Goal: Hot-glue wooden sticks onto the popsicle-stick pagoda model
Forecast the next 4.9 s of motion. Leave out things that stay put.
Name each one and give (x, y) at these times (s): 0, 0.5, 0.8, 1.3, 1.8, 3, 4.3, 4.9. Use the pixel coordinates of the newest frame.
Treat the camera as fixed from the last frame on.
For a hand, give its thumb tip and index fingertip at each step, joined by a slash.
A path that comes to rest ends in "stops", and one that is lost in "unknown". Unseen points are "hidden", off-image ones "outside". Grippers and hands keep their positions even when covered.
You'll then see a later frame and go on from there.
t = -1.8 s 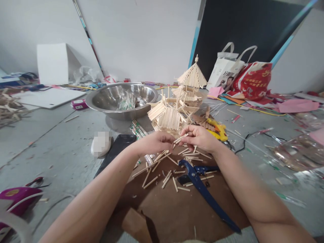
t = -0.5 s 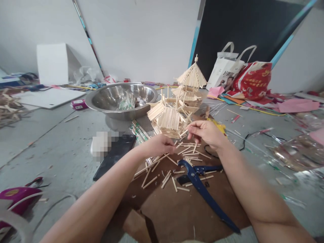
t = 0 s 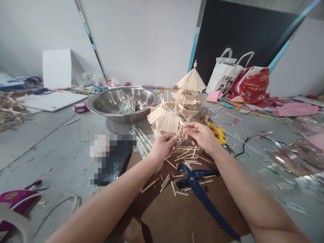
left hand: (180, 137)/(177, 143) (181, 134)/(179, 138) (182, 136)/(179, 139) (180, 135)/(177, 138) (180, 133)/(178, 137) (179, 135)/(178, 137) (152, 152)/(151, 152) (151, 155)/(153, 159)
right hand: (185, 130)/(183, 129) (185, 129)/(185, 129) (186, 130)/(184, 128) (183, 133)/(181, 123) stops

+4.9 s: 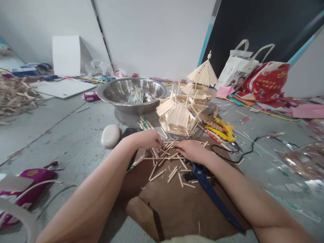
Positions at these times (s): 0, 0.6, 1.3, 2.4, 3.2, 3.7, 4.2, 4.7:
long wooden chopstick: hidden hidden hidden (218, 125) (263, 113) (259, 128) (219, 131) (197, 123)
long wooden chopstick: hidden hidden hidden (218, 127) (266, 117) (264, 127) (224, 138) (215, 136)
clear green-printed chopstick wrapper: hidden (150, 131) (151, 134) (195, 134) hidden hidden hidden hidden
left hand: (159, 146)/(160, 149) (154, 139)/(158, 138) (153, 139)/(156, 140) (192, 138)/(190, 142) (150, 136)/(151, 137) (152, 169)/(149, 174) (167, 156)/(166, 160) (194, 134)/(192, 138)
right hand: (178, 149)/(173, 146) (178, 150)/(179, 153) (177, 150)/(176, 151) (203, 128)/(199, 128) outside/(313, 104) (278, 109)/(257, 118) (213, 127)/(208, 132) (199, 121)/(198, 125)

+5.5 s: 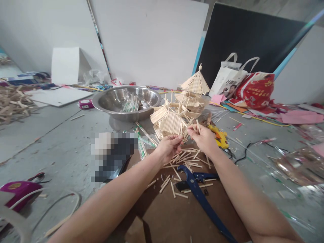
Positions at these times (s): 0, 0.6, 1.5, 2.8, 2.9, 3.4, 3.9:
right hand: (189, 130)/(188, 131) (189, 131)/(187, 124) (188, 132)/(186, 124) (189, 132)/(185, 124) (188, 132)/(185, 124) (188, 132)/(185, 124) (188, 136)/(182, 125)

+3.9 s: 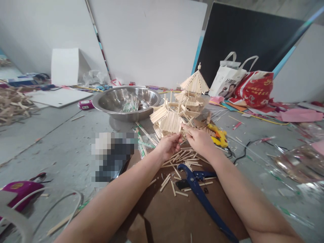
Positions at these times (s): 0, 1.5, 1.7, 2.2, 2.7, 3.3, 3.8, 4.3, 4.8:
long wooden chopstick: (183, 132) (186, 130) (186, 132) (194, 143) (191, 156) (186, 135) (184, 137) (182, 134) (181, 134)
long wooden chopstick: hidden hidden (229, 136) (223, 169) (215, 177) (206, 156) hidden hidden hidden
left hand: (180, 134)/(182, 136) (181, 141)/(180, 144) (177, 146)/(174, 150) (169, 154)/(166, 160) (178, 159)/(177, 163) (183, 140)/(184, 143) (183, 137)/(185, 138) stops
right hand: (188, 135)/(181, 124) (193, 135)/(185, 129) (206, 130)/(195, 124) (224, 119)/(209, 126) (210, 137)/(201, 143) (201, 121)/(192, 127) (191, 135)/(188, 135) (186, 128)/(186, 121) (186, 128)/(183, 121)

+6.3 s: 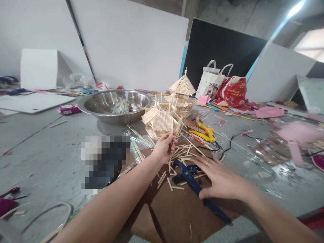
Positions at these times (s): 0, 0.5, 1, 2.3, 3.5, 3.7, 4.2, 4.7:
blue-handled cutter: (195, 185) (198, 182) (206, 154) (201, 144) (200, 149) (200, 148) (198, 149) (196, 148)
long wooden chopstick: (172, 142) (172, 141) (172, 141) (176, 143) (185, 145) stops
left hand: (174, 134)/(175, 134) (174, 133)/(175, 134) (174, 133)/(176, 134) (180, 138)/(181, 140) (188, 145)/(187, 151) (188, 144)/(187, 151) (186, 145)/(184, 153) (186, 145)/(187, 150)
right hand: (202, 195)/(194, 161) (215, 192)/(195, 166) (216, 162)/(205, 147) (208, 153)/(197, 143) (209, 159)/(198, 142) (207, 159)/(197, 145) (201, 159)/(199, 156) (200, 160)/(197, 156)

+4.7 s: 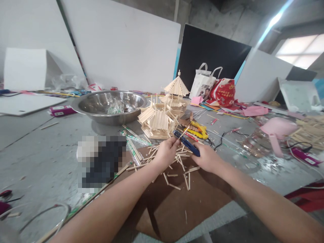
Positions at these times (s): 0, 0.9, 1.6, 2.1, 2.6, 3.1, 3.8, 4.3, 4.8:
blue-handled cutter: (190, 144) (189, 143) (188, 146) (186, 153) (184, 150) (184, 150) (197, 141) (190, 142) (181, 144)
long wooden chopstick: (178, 140) (177, 139) (171, 150) (169, 168) (167, 168) (167, 168) (181, 140) (177, 138) (168, 139)
left hand: (180, 141)/(182, 146) (179, 140)/(182, 142) (177, 144)/(175, 138) (177, 140)/(180, 143) (176, 137)/(179, 143) (176, 136)/(177, 142) (183, 140)/(181, 147) (171, 146)/(172, 145) (157, 148)/(160, 143)
right hand: (193, 155)/(191, 151) (192, 153)/(190, 148) (191, 156)/(189, 156) (193, 160)/(189, 160) (190, 157)/(185, 155) (189, 157)/(184, 155) (196, 151)/(192, 144) (190, 156)/(182, 141) (183, 156)/(175, 139)

